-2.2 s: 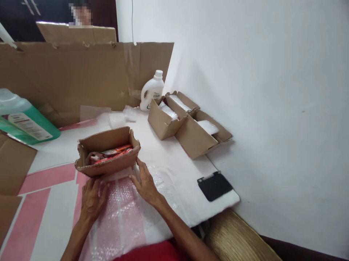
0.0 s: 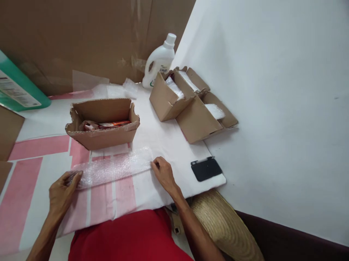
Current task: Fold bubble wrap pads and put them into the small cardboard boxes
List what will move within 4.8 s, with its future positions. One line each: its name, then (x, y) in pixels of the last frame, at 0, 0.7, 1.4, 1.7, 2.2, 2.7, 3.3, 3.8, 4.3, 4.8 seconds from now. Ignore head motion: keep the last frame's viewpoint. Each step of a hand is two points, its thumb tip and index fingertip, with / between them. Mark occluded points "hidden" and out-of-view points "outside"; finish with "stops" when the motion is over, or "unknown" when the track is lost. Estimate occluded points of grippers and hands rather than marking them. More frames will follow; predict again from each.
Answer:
clear bubble wrap sheet: (112, 170) (114, 166) (105, 164) (113, 163) (121, 158) (126, 179) (136, 166) (136, 165) (136, 173) (136, 173)
left hand: (82, 173)/(79, 175) (119, 189)/(120, 173) (105, 182)/(106, 166) (99, 180)/(95, 164) (88, 177)/(92, 172) (112, 198)/(117, 173) (126, 171)/(124, 164) (127, 183)/(132, 176) (129, 174)/(124, 177) (136, 179)/(137, 164)
right hand: (153, 162)/(155, 168) (132, 206)/(132, 182) (100, 195)/(103, 173) (132, 176)/(137, 157) (116, 174)/(117, 167) (133, 182)/(127, 184) (143, 165)/(145, 167) (134, 188)/(136, 179) (146, 172)/(143, 173) (139, 168)/(142, 155)

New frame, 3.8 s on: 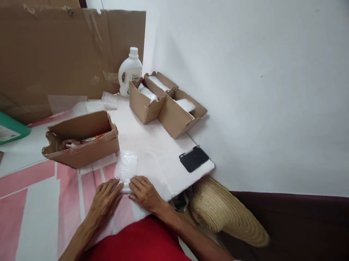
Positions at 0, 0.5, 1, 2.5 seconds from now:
clear bubble wrap sheet: (126, 173) (125, 181) (126, 180) (83, 139)
left hand: (119, 193)/(123, 185) (119, 183)/(114, 188) (128, 187)/(126, 171) (47, 137)/(51, 131)
right hand: (128, 196)/(128, 187) (134, 177)/(133, 179) (128, 175)/(129, 161) (87, 148)/(92, 140)

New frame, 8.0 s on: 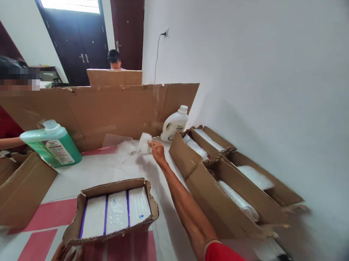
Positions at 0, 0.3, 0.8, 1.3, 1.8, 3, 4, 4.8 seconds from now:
clear bubble wrap sheet: (145, 144) (167, 145) outside outside outside outside outside outside
right hand: (148, 142)/(146, 149) (176, 146)/(173, 152) outside outside outside outside outside outside/(129, 257)

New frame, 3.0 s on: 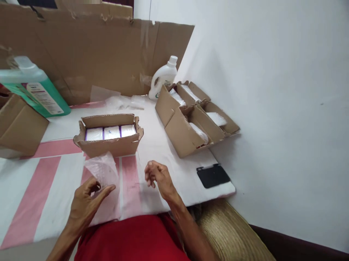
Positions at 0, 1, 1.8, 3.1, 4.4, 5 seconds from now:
clear bubble wrap sheet: (104, 176) (116, 201) (115, 187) (114, 195) (122, 188) (119, 192)
left hand: (113, 185)/(100, 195) (110, 176)/(106, 179) (125, 189)/(123, 173) (94, 204)/(93, 205) (99, 193)/(95, 194) (118, 207)/(119, 190)
right hand: (148, 161)/(145, 172) (140, 193)/(141, 198) (116, 186)/(119, 165) (145, 186)/(145, 189) (149, 187)/(152, 189) (128, 204)/(129, 180)

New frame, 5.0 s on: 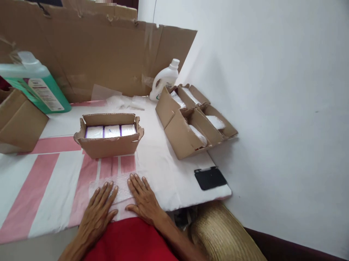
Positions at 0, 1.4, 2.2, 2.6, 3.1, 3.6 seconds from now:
clear bubble wrap sheet: (117, 191) (147, 181) (150, 185) (149, 183) (145, 184) (103, 107)
left hand: (116, 207)/(117, 189) (140, 179)/(134, 186) (149, 197)/(159, 186) (143, 199)/(154, 190) (143, 185)/(148, 182) (94, 106)/(91, 109)
right hand: (125, 204)/(127, 180) (156, 183)/(157, 193) (142, 190)/(148, 169) (152, 181)/(157, 164) (152, 186)/(149, 191) (118, 107)/(119, 108)

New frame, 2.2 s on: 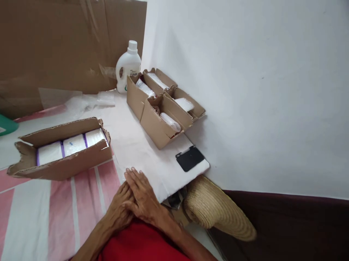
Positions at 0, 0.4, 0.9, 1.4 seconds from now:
clear bubble wrap sheet: (133, 191) (134, 187) (126, 194) (25, 131)
left hand: (135, 203)/(143, 188) (130, 206)/(139, 193) (123, 196)/(127, 191) (4, 136)/(13, 136)
right hand: (124, 201)/(127, 175) (136, 184)/(138, 164) (133, 194)/(131, 199) (44, 128)/(54, 125)

